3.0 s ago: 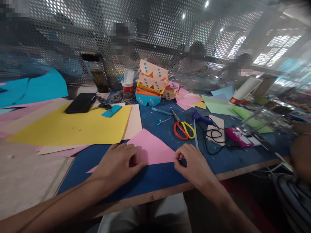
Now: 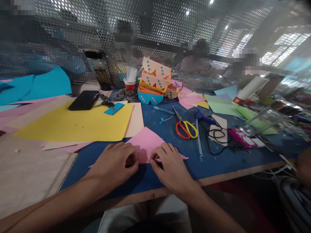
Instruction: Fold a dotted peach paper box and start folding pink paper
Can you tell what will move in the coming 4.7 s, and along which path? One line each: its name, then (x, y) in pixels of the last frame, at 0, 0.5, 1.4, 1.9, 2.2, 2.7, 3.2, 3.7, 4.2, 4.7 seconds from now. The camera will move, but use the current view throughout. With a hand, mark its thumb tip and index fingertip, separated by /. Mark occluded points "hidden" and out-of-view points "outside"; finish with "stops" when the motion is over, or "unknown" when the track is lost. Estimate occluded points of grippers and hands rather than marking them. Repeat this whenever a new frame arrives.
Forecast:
left hand: (135, 160)/(133, 162) (130, 161)/(125, 164) (113, 164)/(109, 166) (106, 165)/(105, 167) (105, 166)/(104, 166) (108, 162)/(104, 166) (106, 162)/(101, 167) (100, 162)/(100, 164) (89, 160)/(89, 162) (116, 162)/(115, 162)

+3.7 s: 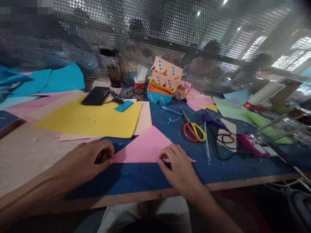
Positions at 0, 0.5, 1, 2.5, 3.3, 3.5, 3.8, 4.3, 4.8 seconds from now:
left hand: (110, 157)/(109, 158) (100, 154)/(99, 155) (125, 158)/(123, 158) (110, 161)/(118, 159) (109, 156)/(120, 157) (103, 157)/(118, 157) (129, 166)/(137, 162) (133, 161)/(139, 158) (135, 165)/(139, 162)

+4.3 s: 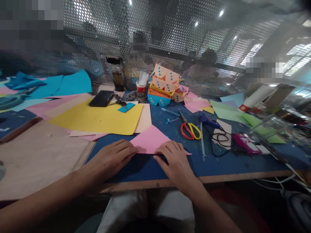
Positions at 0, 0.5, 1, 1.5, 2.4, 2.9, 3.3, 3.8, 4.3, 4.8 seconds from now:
left hand: (134, 154)/(140, 152) (136, 157)/(140, 156) (137, 154)/(138, 157) (136, 154)/(134, 158) (135, 153)/(134, 155) (132, 153)/(133, 156) (130, 154)/(129, 155) (125, 153)/(122, 155) (124, 154)/(121, 155) (121, 152)/(117, 155)
right hand: (155, 156)/(156, 155) (156, 154)/(156, 156) (156, 155)/(158, 156) (161, 154)/(161, 157) (162, 153)/(165, 155) (165, 153)/(165, 155) (166, 153)/(169, 155) (173, 152)/(177, 155) (179, 153)/(181, 155) (184, 152)/(182, 154)

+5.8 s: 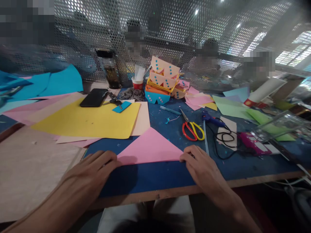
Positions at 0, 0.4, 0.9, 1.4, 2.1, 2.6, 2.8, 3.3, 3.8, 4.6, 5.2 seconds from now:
left hand: (104, 172)/(121, 169) (119, 171)/(122, 167) (130, 161)/(121, 164) (135, 159)/(138, 162) (140, 157)/(137, 162) (142, 158)/(144, 162) (142, 162)/(145, 165) (146, 159)/(146, 161) (148, 158)/(146, 160) (145, 158)/(145, 161) (140, 158)/(143, 158)
right hand: (189, 159)/(182, 163) (187, 161)/(181, 162) (175, 158)/(181, 162) (174, 158)/(169, 160) (162, 157)/(163, 159) (160, 157)/(160, 159) (161, 157)/(159, 160) (157, 159)/(155, 160) (160, 160)/(156, 155) (163, 158)/(160, 153) (181, 159)/(176, 152)

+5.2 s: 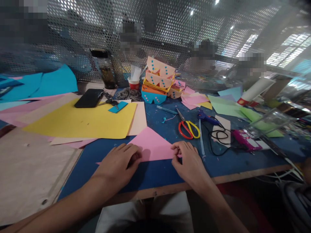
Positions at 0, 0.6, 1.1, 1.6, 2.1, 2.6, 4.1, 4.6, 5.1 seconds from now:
left hand: (137, 157)/(140, 158) (121, 160)/(123, 157) (106, 160)/(109, 160) (96, 155)/(98, 158) (121, 169)/(133, 165) (131, 164)/(139, 163) (133, 163)/(136, 167) (134, 159)/(132, 158) (132, 158)/(129, 160)
right hand: (178, 156)/(172, 150) (184, 156)/(179, 150) (190, 156)/(183, 148) (191, 156)/(183, 148) (190, 156)/(183, 149) (170, 159)/(165, 158) (156, 165)/(153, 165) (154, 160)/(157, 162) (156, 158)/(158, 160)

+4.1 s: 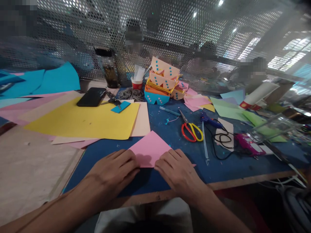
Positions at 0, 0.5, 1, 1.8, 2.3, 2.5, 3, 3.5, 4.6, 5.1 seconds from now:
left hand: (137, 165)/(139, 169) (137, 161)/(134, 160) (135, 160)/(131, 161) (143, 160)/(140, 165) stops
right hand: (159, 168)/(156, 167) (157, 162)/(160, 164) (159, 161)/(161, 163) (155, 161)/(153, 162) (163, 161)/(159, 159) (165, 162)/(160, 160) (169, 162)/(166, 164) (174, 163)/(171, 164) (186, 164)/(184, 164) (188, 164)/(185, 164)

